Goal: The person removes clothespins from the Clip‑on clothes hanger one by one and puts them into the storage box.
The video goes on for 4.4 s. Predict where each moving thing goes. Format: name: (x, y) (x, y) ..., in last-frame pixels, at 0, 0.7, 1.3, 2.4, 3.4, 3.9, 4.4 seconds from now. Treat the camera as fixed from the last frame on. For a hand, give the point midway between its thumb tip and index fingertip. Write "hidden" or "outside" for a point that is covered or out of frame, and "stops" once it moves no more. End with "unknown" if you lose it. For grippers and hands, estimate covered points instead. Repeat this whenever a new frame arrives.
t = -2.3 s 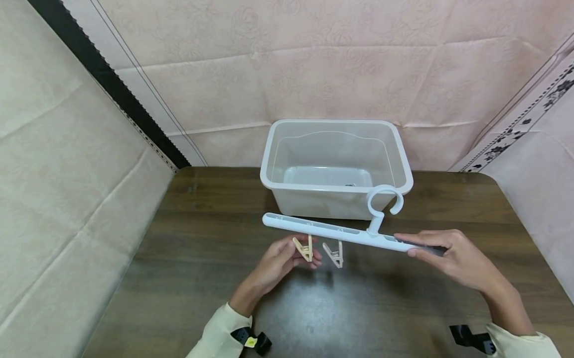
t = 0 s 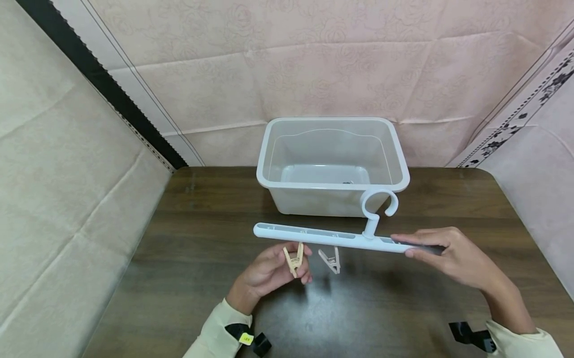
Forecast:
cream yellow clothespin: (295, 261) (296, 253) (301, 244) (299, 243) (298, 244) (299, 246) (304, 252)

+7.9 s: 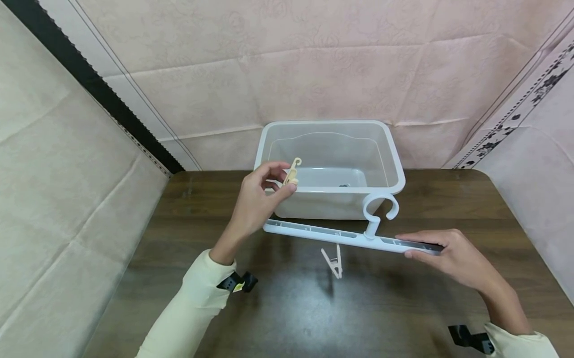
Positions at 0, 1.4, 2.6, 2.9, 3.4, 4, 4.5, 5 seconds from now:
cream yellow clothespin: (292, 173) (288, 142) (291, 147) hidden hidden hidden hidden hidden
left hand: (291, 177) (288, 143) (290, 149) (288, 149) (286, 154) (288, 164) (298, 176) (307, 195)

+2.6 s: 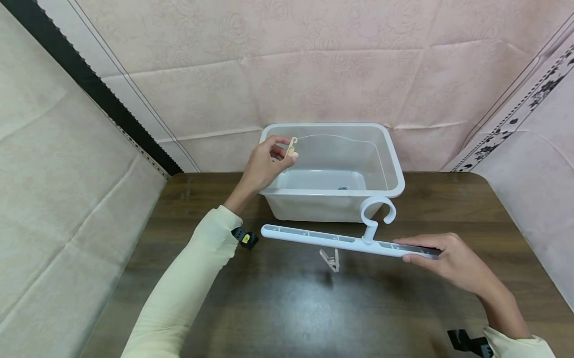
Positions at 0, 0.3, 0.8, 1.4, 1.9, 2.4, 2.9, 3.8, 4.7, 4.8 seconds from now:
left hand: (291, 151) (288, 151) (286, 156) (288, 167) (299, 179) (308, 198) (308, 228) (309, 271) (312, 258) (313, 254)

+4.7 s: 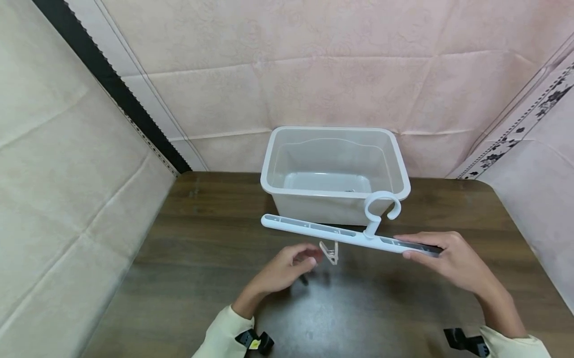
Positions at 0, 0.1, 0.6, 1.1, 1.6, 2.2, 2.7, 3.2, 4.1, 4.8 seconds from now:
left hand: (318, 256) (319, 253) (324, 244) (325, 244) (326, 245) (328, 250) (329, 256) (330, 259) (328, 252) (326, 251)

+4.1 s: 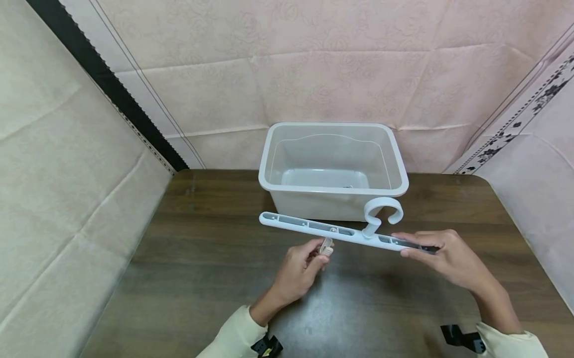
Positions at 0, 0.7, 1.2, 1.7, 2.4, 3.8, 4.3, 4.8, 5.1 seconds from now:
pale pink clothespin: (326, 248) (325, 247) (321, 248) (322, 247) (327, 263) (316, 206) (309, 183) (302, 164) (301, 161)
left hand: (329, 249) (327, 248) (323, 248) (322, 251) (328, 265) (317, 210) (311, 187) (303, 168) (302, 165)

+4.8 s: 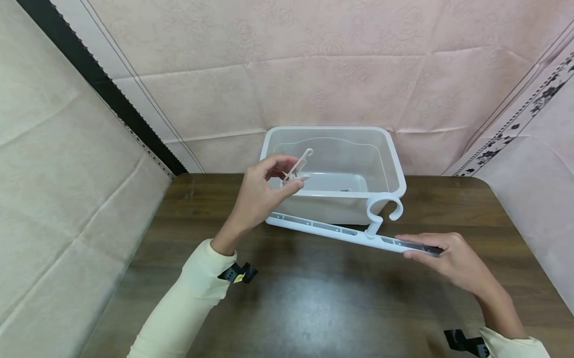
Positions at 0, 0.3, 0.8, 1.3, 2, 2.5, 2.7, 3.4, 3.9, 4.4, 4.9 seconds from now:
light blue plastic clothes hanger: (361, 238) (360, 238) (361, 238) (361, 239) (359, 238) (359, 238) (359, 237) (357, 239) (350, 245) (340, 249) (328, 263)
pale pink clothespin: (297, 168) (296, 165) (295, 160) (297, 151) (301, 154) (300, 152) (298, 185) hidden hidden hidden hidden
left hand: (299, 172) (297, 169) (297, 162) (298, 153) (302, 156) (300, 153) (295, 148) (296, 158) (296, 175) (292, 200) (290, 214)
right hand: (399, 247) (398, 247) (399, 248) (399, 248) (396, 246) (396, 247) (397, 247) (395, 247) (389, 253) (380, 261) (370, 273)

